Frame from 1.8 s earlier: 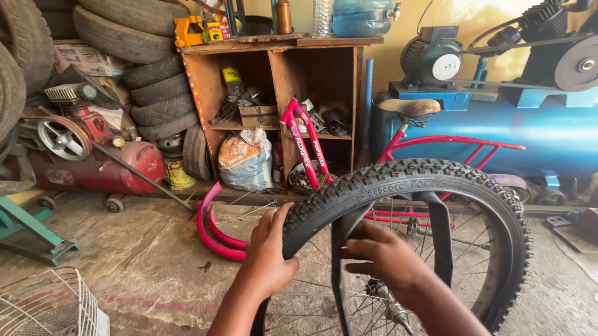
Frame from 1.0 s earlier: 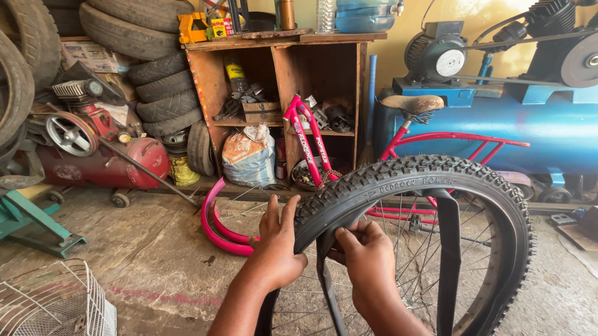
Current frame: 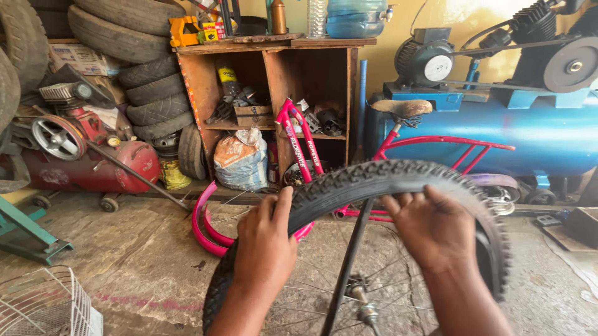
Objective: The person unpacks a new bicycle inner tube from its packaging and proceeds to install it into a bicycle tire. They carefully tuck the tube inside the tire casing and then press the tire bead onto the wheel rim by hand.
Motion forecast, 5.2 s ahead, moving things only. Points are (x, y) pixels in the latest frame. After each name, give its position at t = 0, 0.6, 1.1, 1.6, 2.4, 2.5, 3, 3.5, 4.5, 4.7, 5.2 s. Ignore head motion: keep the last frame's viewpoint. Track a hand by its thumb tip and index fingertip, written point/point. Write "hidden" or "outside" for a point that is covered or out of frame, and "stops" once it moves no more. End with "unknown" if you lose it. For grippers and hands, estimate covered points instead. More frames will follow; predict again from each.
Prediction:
spoked bicycle wheel with black knobby tire: (360, 275) (360, 278) (366, 279) (373, 275) (377, 270) (377, 271) (374, 267) (346, 271) (349, 265) (351, 265) (354, 270)
black rubber inner tube: (349, 257) (360, 260) (335, 264) (346, 261) (333, 278) (326, 280) (326, 267) (344, 257) (330, 277) (327, 278) (322, 290)
left hand: (290, 235)/(284, 184) (305, 232)/(308, 179) (311, 232)/(315, 175) (292, 259)/(274, 209) (303, 259)/(293, 206) (304, 259)/(294, 205) (311, 233)/(293, 180) (272, 241)/(260, 196) (287, 243)/(275, 194) (289, 242)/(279, 193) (291, 243)/(284, 190)
right hand: (430, 185)/(417, 171) (370, 220)/(382, 211) (374, 201)/(374, 187) (403, 194)/(402, 191) (356, 223)/(353, 211) (355, 221)/(352, 207) (386, 179)/(384, 170) (387, 196)/(384, 190) (338, 209)/(330, 190) (347, 203)/(340, 190) (353, 207)/(344, 198)

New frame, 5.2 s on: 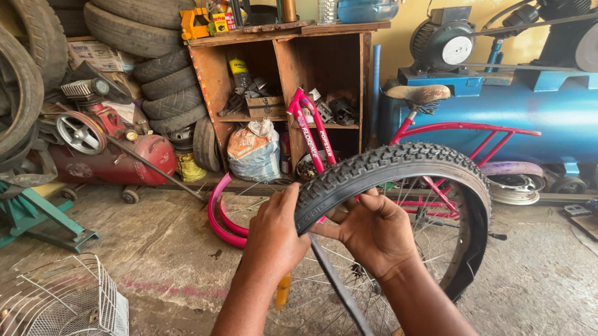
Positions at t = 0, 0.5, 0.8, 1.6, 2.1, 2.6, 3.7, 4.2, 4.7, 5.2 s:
black rubber inner tube: (335, 278) (361, 252) (367, 247) (316, 264) (317, 269) (322, 269) (348, 247) (303, 264) (312, 257) (303, 272)
left hand: (304, 233)/(295, 180) (306, 232)/(278, 192) (299, 229)/(289, 181) (300, 229)/(293, 181) (303, 230)/(299, 180) (312, 227)/(308, 176) (294, 230)/(283, 181) (292, 231)/(284, 181) (291, 230)/(285, 181) (294, 229)/(278, 173)
right hand: (365, 196)/(356, 187) (412, 158)/(394, 143) (416, 167)/(409, 162) (350, 197)/(345, 182) (383, 181)/(375, 169) (338, 210)/(334, 201) (419, 168)/(409, 163) (342, 207)/(333, 184) (336, 201)/(329, 182) (356, 178)/(357, 154)

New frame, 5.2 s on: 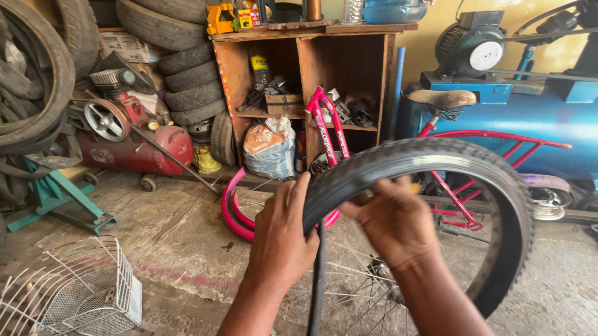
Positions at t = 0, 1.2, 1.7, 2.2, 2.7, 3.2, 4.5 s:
spoked bicycle wheel with black knobby tire: (385, 261) (381, 264) (384, 260) (393, 259) (401, 260) (391, 256) (370, 267)
black rubber inner tube: (319, 271) (335, 263) (331, 266) (321, 277) (320, 285) (333, 259) (300, 282)
left hand: (310, 227)/(299, 171) (316, 230)/(317, 177) (327, 237)/(319, 173) (318, 241)/(320, 182) (324, 242)/(319, 179) (331, 235)/(305, 174) (325, 220)/(322, 180)
right hand: (379, 180)/(380, 156) (367, 203)/(374, 181) (400, 195)/(388, 180) (348, 228)/(345, 203) (355, 212)/(350, 181) (410, 158)/(392, 153) (374, 198)/(365, 188)

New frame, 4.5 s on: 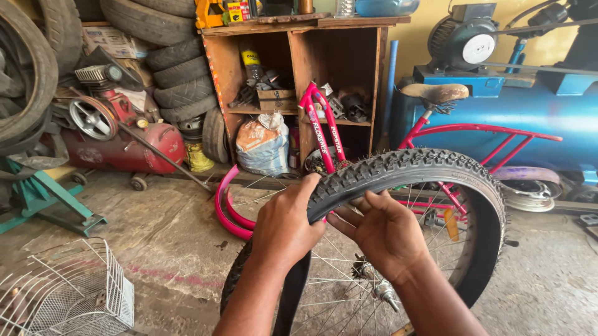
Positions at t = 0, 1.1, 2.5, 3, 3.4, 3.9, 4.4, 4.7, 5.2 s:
spoked bicycle wheel with black knobby tire: (366, 263) (384, 262) (373, 295) (392, 283) (397, 289) (404, 273) (400, 272) stops
black rubber inner tube: (295, 280) (297, 273) (342, 302) (366, 313) (351, 326) (330, 247) (328, 254) (327, 256) (361, 327)
left hand: (320, 217)/(316, 175) (318, 220)/(314, 181) (301, 280)/(286, 280) (332, 306)/(320, 302) outside/(346, 285) (334, 315)/(342, 317) outside outside outside/(357, 311)
right hand: (369, 193)/(359, 183) (368, 202)/(355, 189) (422, 229)/(418, 222) outside/(436, 297) outside outside outside outside outside

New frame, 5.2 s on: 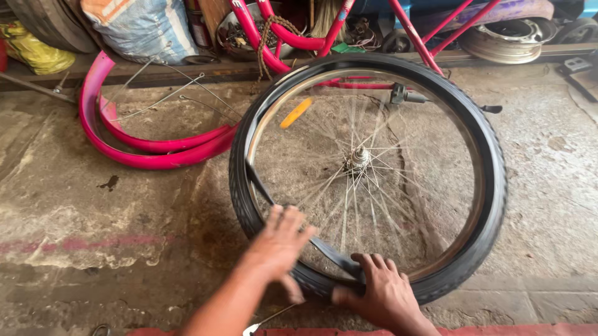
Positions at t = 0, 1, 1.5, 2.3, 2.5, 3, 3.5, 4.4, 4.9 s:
spoked bicycle wheel with black knobby tire: (363, 168) (351, 152) (347, 148) (347, 146) (348, 145) (351, 146) (351, 148) (353, 148) (354, 153)
black rubber inner tube: (320, 245) (330, 240) (347, 250) (267, 212) (270, 216) hidden hidden hidden hidden
left hand: (294, 297)/(314, 227) (267, 223)/(276, 215) (299, 246)/(303, 241) (328, 270)/(332, 253) (332, 282)/(333, 249) (349, 290)/(341, 244) (308, 273)/(304, 250) (317, 276)/(322, 240) (313, 268)/(315, 258)
right hand: (339, 294)/(357, 251) (406, 267)/(395, 243) (390, 280)/(388, 235) (415, 281)/(407, 246) (433, 270)/(409, 215) (362, 230)/(368, 218) (360, 277)/(361, 258) (370, 270)/(365, 247) (352, 279)/(343, 256)

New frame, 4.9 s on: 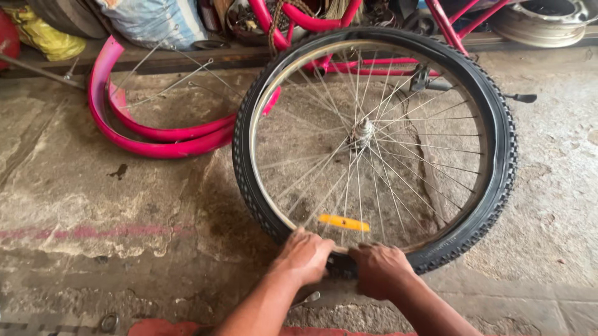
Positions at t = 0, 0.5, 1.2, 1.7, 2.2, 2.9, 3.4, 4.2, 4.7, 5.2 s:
spoked bicycle wheel with black knobby tire: (369, 145) (366, 142) (365, 142) (365, 141) (367, 142) (366, 143) (362, 144) (373, 148) (376, 148) (383, 156)
left hand: (322, 263)/(325, 253) (323, 272)/(322, 258) (317, 257)/(321, 255) (305, 253)/(318, 245) (333, 277)/(330, 234) (291, 234)/(299, 235) (272, 197)/(229, 209) (293, 216)/(283, 217) (305, 234)/(295, 230) (291, 190)/(252, 196)
right hand: (363, 276)/(354, 252) (372, 279)/(367, 257) (391, 280)/(387, 254) (376, 282)/(376, 259) (350, 235)/(357, 233) (391, 281)/(392, 247) (364, 275)/(357, 244) (345, 248)/(355, 248) (330, 264)/(332, 237) (366, 280)/(366, 257)

